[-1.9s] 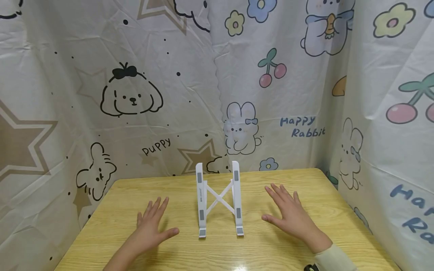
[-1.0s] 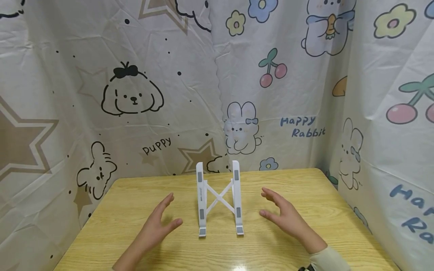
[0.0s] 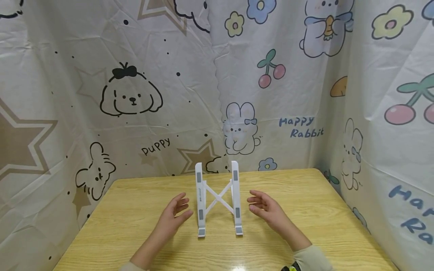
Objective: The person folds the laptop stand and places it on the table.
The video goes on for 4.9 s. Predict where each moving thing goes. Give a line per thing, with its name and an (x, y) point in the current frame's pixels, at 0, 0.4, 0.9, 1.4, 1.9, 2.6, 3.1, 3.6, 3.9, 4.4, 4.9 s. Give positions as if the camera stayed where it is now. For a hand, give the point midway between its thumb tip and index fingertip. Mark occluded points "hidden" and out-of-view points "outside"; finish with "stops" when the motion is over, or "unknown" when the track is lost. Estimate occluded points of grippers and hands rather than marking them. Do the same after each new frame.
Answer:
left hand: (190, 200) (192, 198) (196, 197) (199, 197) (199, 198) (200, 198) (201, 198) (205, 198) (208, 198) (218, 199) (219, 198)
right hand: (248, 197) (243, 198) (239, 197) (238, 197) (237, 197) (236, 198) (234, 198) (231, 197) stops

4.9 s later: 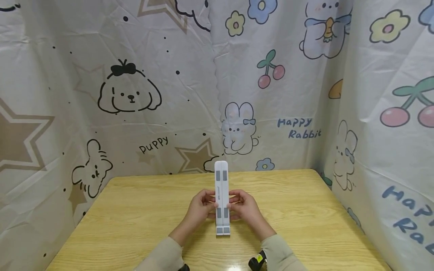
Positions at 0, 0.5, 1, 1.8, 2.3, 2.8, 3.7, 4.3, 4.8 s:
white folding laptop stand: (222, 197) (222, 198) (222, 198) (223, 198) (229, 198) (230, 198) (233, 200) (236, 201) (236, 202)
left hand: (217, 197) (217, 198) (218, 217) (219, 220) (218, 218) (219, 217) (219, 221) (216, 217) (214, 213)
right hand: (227, 197) (227, 198) (232, 172) (227, 164) (236, 166) (234, 166) (241, 170) (246, 174) (247, 177)

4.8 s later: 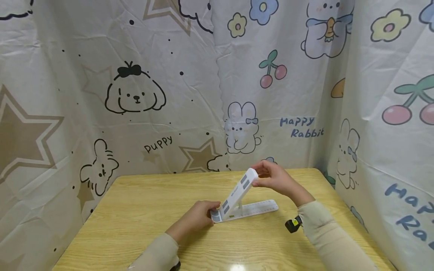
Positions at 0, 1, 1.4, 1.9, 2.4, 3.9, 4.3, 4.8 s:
left hand: (217, 211) (245, 177) (252, 176) (250, 175) (249, 173) (248, 175) stops
right hand: (250, 175) (268, 197) (269, 200) (270, 206) (270, 209) (269, 218) (270, 210) (264, 214)

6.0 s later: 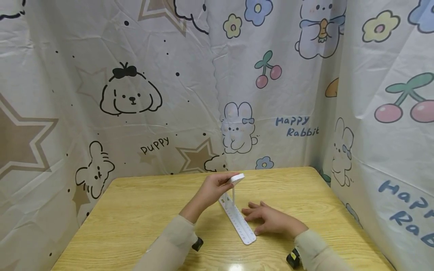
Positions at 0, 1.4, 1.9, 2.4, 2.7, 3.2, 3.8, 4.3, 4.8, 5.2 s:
white folding laptop stand: (233, 205) (224, 206) stops
left hand: (236, 178) (225, 180) (222, 181) (221, 183) (216, 184) (215, 194) (218, 200) (219, 203) (219, 204) (219, 200)
right hand: (247, 224) (231, 226) (231, 225) (229, 213) (230, 204) (228, 197) (226, 200) stops

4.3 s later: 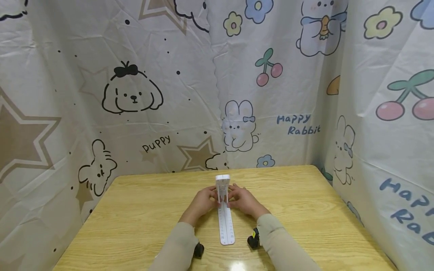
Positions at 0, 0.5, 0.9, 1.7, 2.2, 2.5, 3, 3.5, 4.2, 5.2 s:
left hand: (220, 201) (220, 202) (219, 198) (219, 194) (218, 193) (217, 191) (218, 189) (218, 190) (218, 192) (220, 197)
right hand: (227, 201) (228, 201) (227, 199) (225, 194) (225, 192) (226, 190) (225, 188) (225, 189) (224, 191) (224, 196)

